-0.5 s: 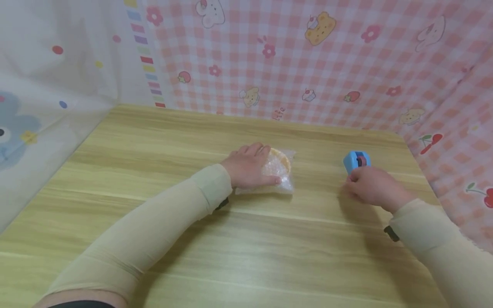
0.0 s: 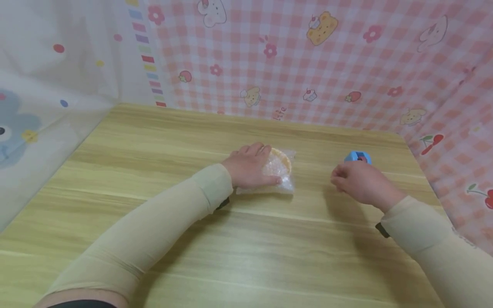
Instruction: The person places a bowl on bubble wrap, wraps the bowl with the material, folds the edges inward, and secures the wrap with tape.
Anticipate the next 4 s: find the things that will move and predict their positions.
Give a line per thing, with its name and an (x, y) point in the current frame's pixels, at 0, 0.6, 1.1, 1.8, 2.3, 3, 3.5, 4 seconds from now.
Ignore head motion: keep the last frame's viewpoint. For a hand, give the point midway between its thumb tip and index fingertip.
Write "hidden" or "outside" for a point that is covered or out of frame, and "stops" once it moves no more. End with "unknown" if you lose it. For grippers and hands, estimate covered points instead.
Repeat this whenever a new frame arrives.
strip of clear tape: (334, 179) (307, 171) (288, 168) (279, 172) (278, 172) (282, 166) (281, 170) (281, 171)
right hand: (327, 180) (303, 172) (286, 170) (281, 173) (282, 174) (284, 168) (284, 170) (286, 171)

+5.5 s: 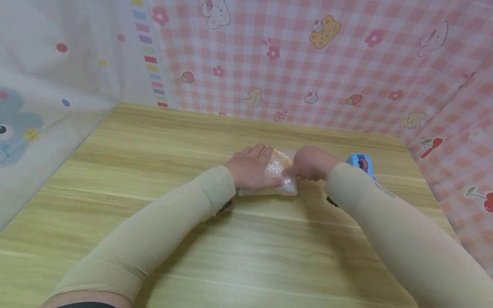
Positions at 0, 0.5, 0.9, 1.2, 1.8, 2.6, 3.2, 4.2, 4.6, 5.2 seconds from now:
right hand: (288, 176) (294, 177) (293, 178) (293, 179) (291, 178) (289, 169) (290, 168) (296, 161) stops

